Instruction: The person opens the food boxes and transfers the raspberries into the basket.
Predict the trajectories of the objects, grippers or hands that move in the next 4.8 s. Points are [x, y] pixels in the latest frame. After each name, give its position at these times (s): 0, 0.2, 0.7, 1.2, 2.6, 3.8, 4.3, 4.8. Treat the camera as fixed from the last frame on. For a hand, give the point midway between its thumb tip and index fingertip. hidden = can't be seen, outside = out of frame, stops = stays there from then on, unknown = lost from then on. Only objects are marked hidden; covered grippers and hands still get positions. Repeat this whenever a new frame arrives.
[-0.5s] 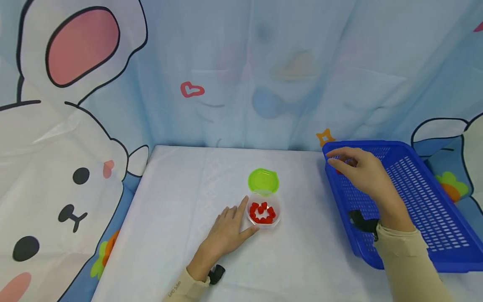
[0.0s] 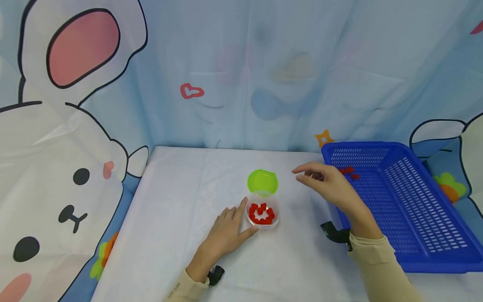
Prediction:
red raspberry: [269, 211] [269, 211] hidden hidden [264, 206] [321, 163] [357, 153] [360, 167]
right hand: [307, 175] [296, 184] [282, 205] [278, 215] [277, 204] [334, 163] [369, 152] [373, 164]

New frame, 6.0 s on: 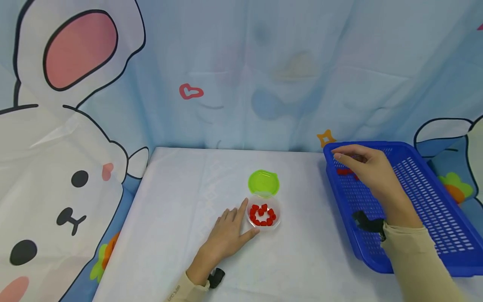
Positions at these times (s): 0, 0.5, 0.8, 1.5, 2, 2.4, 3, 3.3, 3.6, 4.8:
red raspberry: [260, 212] [260, 212] [260, 212] [260, 212] [260, 212] [261, 213] [260, 212] [262, 207] [266, 198] [347, 159]
right hand: [346, 153] [314, 172] [296, 186] [278, 203] [275, 208] [274, 212] [274, 211] [275, 206] [278, 198] [356, 159]

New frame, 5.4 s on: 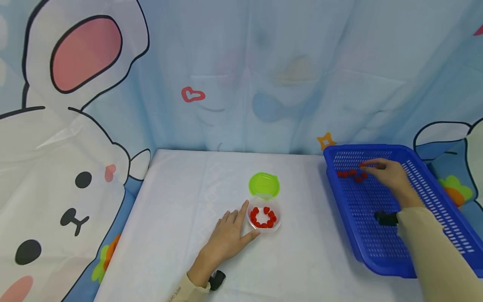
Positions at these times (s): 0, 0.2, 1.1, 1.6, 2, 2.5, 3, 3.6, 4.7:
right hand: [372, 165] [373, 170] [370, 154] [348, 154] [321, 167] [286, 191] [278, 207] [278, 220] [278, 222]

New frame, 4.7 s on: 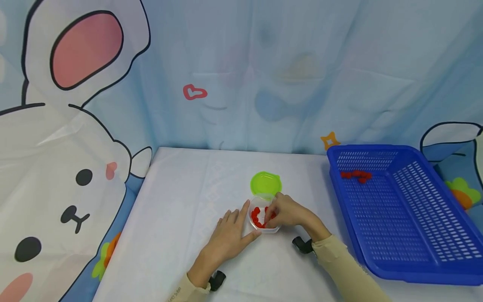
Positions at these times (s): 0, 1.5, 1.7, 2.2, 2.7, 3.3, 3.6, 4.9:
red raspberry: [266, 225] [274, 199] [281, 196] [334, 170] [353, 170] [348, 178] stops
right hand: [279, 223] [290, 197] [297, 195] [347, 169] [366, 169] [363, 176] [363, 163] [292, 193]

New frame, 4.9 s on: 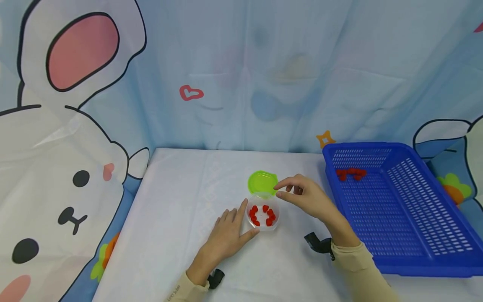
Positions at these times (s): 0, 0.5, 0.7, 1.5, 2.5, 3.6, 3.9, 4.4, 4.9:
red raspberry: [272, 217] [272, 217] [272, 217] [271, 216] [265, 207] [295, 185] [325, 172] [352, 163] [353, 170]
right hand: [289, 191] [278, 204] [279, 207] [282, 218] [277, 207] [308, 186] [338, 172] [362, 160] [365, 166]

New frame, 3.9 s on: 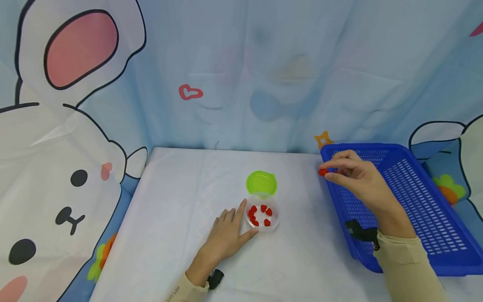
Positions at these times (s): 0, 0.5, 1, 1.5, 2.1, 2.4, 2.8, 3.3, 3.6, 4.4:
red raspberry: [323, 172] [349, 163] [351, 170] [348, 174] stops
right hand: [336, 172] [359, 161] [362, 166] [357, 171] [352, 152] [339, 156] [306, 175] [279, 202] [278, 213] [278, 219]

